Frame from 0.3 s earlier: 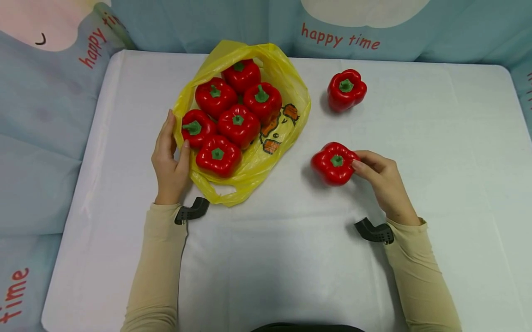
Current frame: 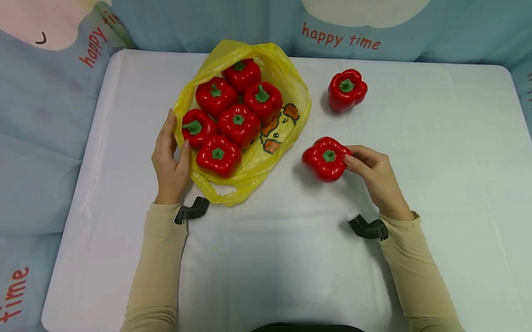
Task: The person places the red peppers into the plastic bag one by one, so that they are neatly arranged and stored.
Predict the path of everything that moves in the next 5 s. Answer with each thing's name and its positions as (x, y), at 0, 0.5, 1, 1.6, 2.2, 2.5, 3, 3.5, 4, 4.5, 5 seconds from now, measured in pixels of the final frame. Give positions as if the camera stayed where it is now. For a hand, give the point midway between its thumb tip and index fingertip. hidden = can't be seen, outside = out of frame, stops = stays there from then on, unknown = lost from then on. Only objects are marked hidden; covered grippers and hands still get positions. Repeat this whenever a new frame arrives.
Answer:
red bell pepper: (327, 159) (314, 152) (302, 150) (271, 146) (264, 151) (264, 152) (266, 151) stops
right hand: (338, 155) (326, 148) (313, 145) (282, 141) (273, 146) (272, 148) (287, 139) (286, 140) (287, 142) (294, 144) (273, 149)

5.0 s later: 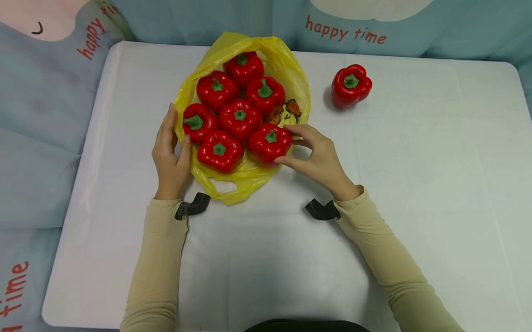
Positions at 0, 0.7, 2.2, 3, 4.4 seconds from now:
red bell pepper: (352, 86) (352, 86) (351, 85) (352, 87) (336, 79)
right hand: (275, 145) (275, 147) (356, 75) (351, 82) (338, 76)

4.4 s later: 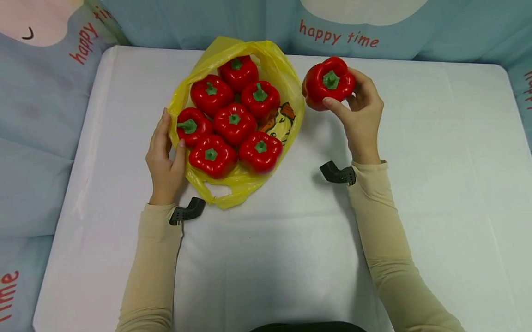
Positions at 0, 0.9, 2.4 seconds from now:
red bell pepper: (329, 83) (285, 111) (282, 125)
right hand: (331, 79) (285, 107) (281, 120)

